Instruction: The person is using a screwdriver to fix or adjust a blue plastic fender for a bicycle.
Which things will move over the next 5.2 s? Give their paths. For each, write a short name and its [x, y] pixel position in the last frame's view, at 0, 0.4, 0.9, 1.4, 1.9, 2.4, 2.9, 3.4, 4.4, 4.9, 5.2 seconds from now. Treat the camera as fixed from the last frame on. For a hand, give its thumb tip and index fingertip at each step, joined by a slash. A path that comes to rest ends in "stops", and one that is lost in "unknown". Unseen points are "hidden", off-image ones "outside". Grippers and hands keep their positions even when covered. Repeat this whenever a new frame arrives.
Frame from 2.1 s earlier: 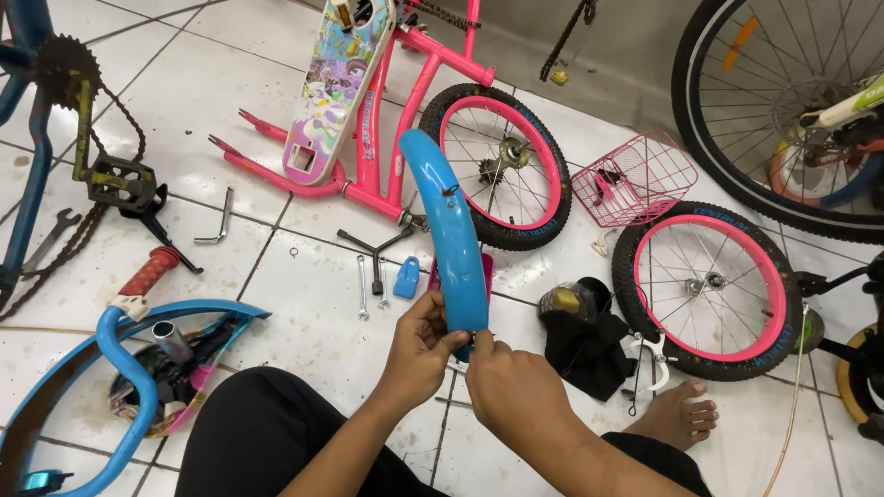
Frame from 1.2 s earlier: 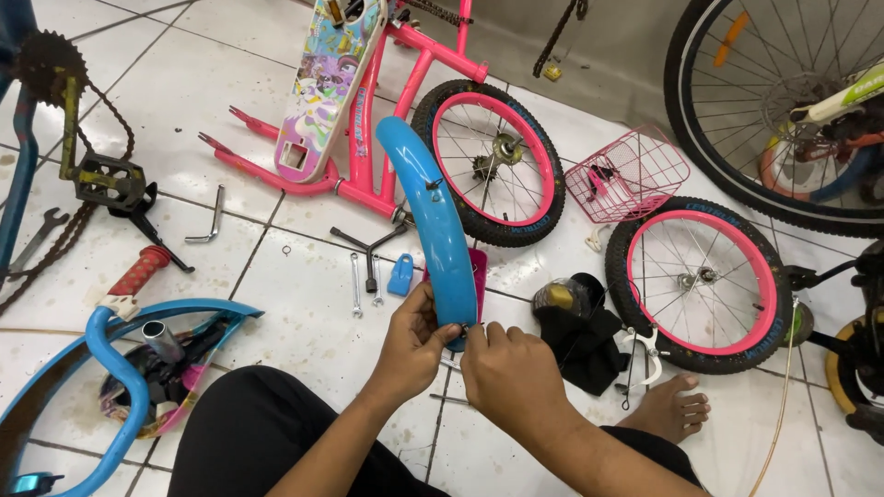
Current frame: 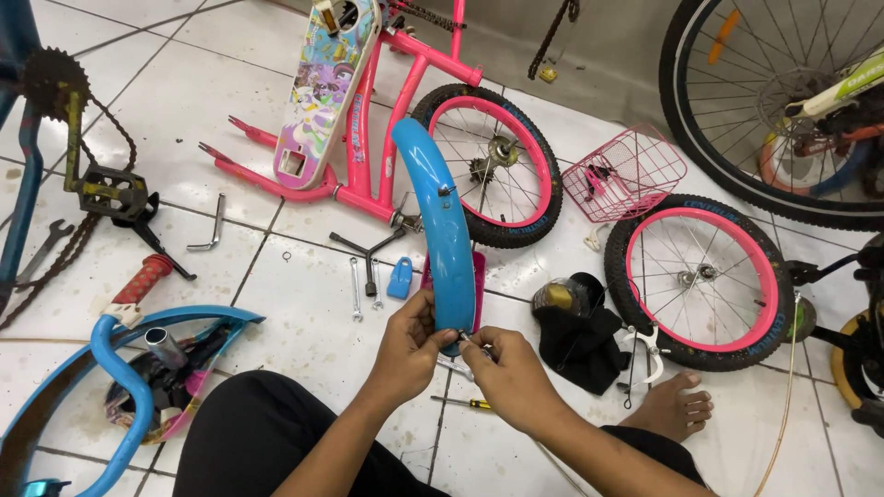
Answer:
short blue plastic fender: [446, 228] [428, 225] [433, 243] [451, 282] [446, 282] [434, 274] [422, 265] [424, 263] [420, 249] [419, 242] [409, 247]
red-handled screwdriver: [482, 349] [494, 337] [496, 322] [499, 321] [501, 322] [506, 320] [494, 346] [491, 348] [469, 342] stops
left hand: [453, 338]/[456, 311] [448, 325]/[446, 302] [442, 330]/[444, 298] [452, 333]/[460, 299] [463, 366]/[463, 330] [450, 351]/[450, 316] [447, 346]/[445, 314] [454, 349]/[453, 322] [461, 351]/[458, 334] [458, 349]/[453, 335] [453, 344]/[447, 328]
right hand: [468, 348]/[459, 359] [491, 342]/[481, 361] [490, 328]/[476, 332] [492, 328]/[477, 333] [491, 330]/[477, 327] [493, 325]/[487, 323] [477, 358]/[485, 345] [476, 358]/[481, 341] [459, 363]/[476, 335] [470, 364]/[460, 342] [483, 383]/[467, 335]

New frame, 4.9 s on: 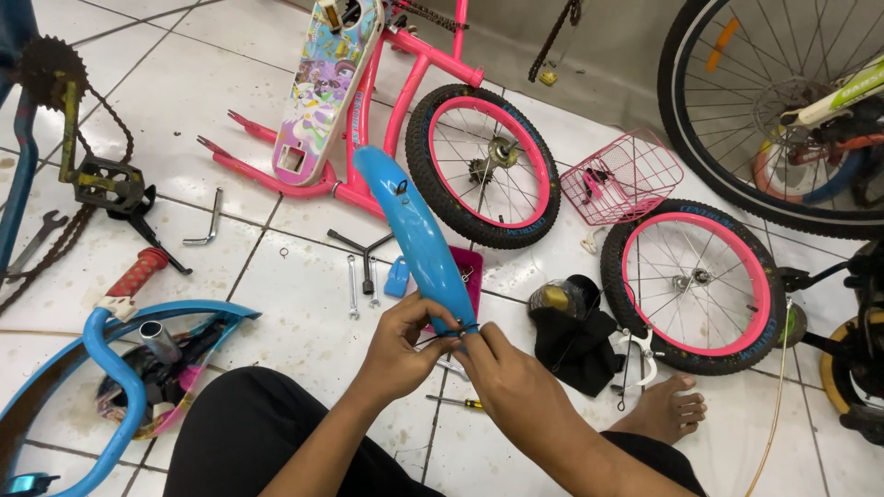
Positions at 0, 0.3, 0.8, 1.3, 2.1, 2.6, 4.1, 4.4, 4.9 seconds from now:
red-handled screwdriver: [466, 339] [464, 338] hidden hidden [472, 355] [462, 339] [473, 356] [476, 355] [476, 349]
left hand: [459, 348]/[454, 333] [453, 343]/[448, 327] [453, 339]/[444, 325] [453, 340]/[443, 326] [453, 341]/[441, 327] [456, 343]/[445, 329] [452, 344]/[444, 333] [453, 341]/[445, 321] [453, 337]/[444, 318]
right hand: [471, 362]/[461, 340] [484, 382]/[468, 333] [487, 366]/[468, 331] [468, 357]/[471, 336] [461, 365]/[472, 350] [472, 367]/[465, 352] [464, 363]/[475, 348] [471, 373]/[474, 328] [470, 364]/[473, 331]

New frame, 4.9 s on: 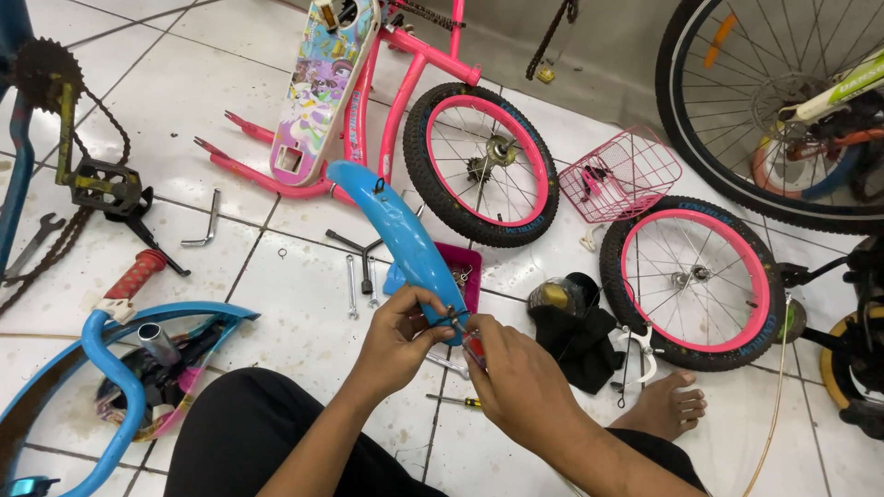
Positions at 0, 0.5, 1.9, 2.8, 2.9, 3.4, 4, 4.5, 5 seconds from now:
right hand: [468, 362]/[471, 328] [464, 359]/[471, 329] [455, 348]/[483, 344] [458, 353]/[480, 351] [456, 352]/[487, 353] [460, 358]/[465, 341] [479, 363]/[468, 328] [460, 354]/[478, 343] [462, 353]/[476, 328]

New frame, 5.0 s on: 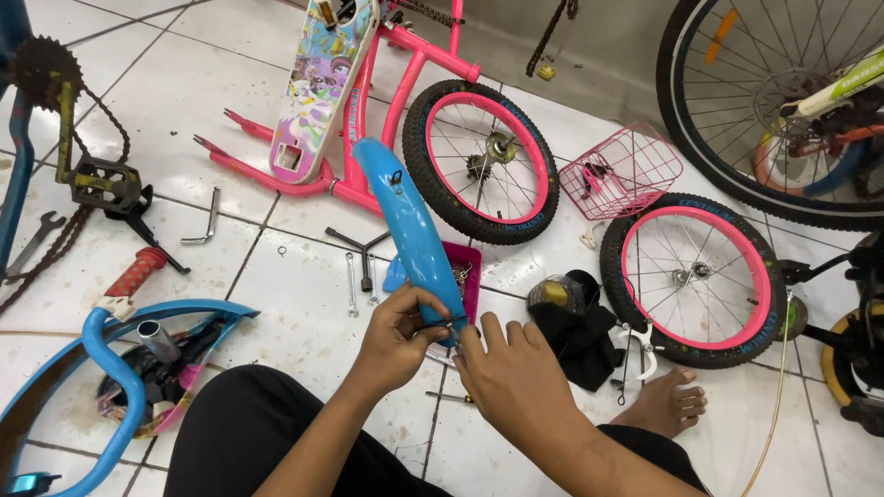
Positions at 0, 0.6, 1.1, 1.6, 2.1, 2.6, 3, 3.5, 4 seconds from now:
red-handled screwdriver: [457, 345] [463, 335] [454, 335] [476, 356] [456, 343] [471, 354] [463, 349] [477, 349] [479, 352]
right hand: [461, 351]/[475, 325] [462, 346]/[481, 326] [460, 351]/[470, 349] [452, 351]/[471, 317] [454, 356]/[468, 344] [457, 355]/[478, 332] [462, 354]/[481, 351] [454, 347]/[453, 369] [458, 351]/[464, 368]

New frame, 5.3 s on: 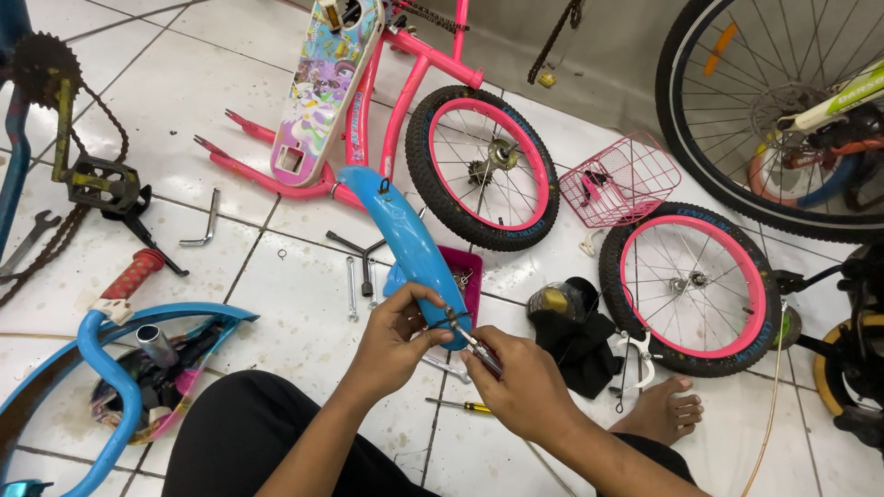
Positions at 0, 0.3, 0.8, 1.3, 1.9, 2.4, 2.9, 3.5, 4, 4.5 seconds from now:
short blue plastic fender: [409, 248] [416, 242] [426, 236] [424, 233] [424, 238] [420, 238] stops
red-handled screwdriver: [483, 355] [479, 354] [471, 349] [481, 356] [472, 350] [475, 349] [478, 349] [463, 342] [483, 348] [477, 349]
left hand: [455, 339]/[442, 310] [457, 345]/[449, 317] [454, 347]/[456, 320] [450, 347]/[454, 319] [452, 350]/[458, 322] [452, 349]/[456, 320] [453, 352]/[459, 324] [453, 343]/[454, 315] [452, 343]/[455, 316] [445, 355]/[455, 322]
right hand: [469, 360]/[469, 351] [477, 361]/[483, 336] [476, 365]/[487, 363] [464, 359]/[463, 368] [470, 358]/[479, 365] [478, 364]/[479, 355] [473, 353]/[465, 358] [469, 361]/[475, 352] [468, 348]/[459, 352] [469, 354]/[474, 354]

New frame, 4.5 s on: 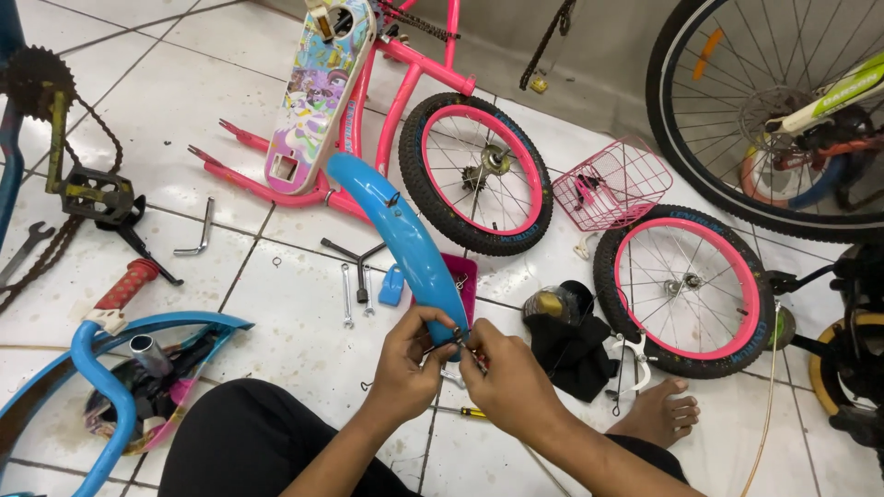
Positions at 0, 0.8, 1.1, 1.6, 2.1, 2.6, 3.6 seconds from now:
short blue plastic fender: [412, 243] [402, 245] [409, 247] [408, 243] [405, 245] [401, 245] [393, 241]
red-handled screwdriver: [474, 355] [484, 355] [488, 355] [462, 349] [468, 349] [474, 349] [456, 338]

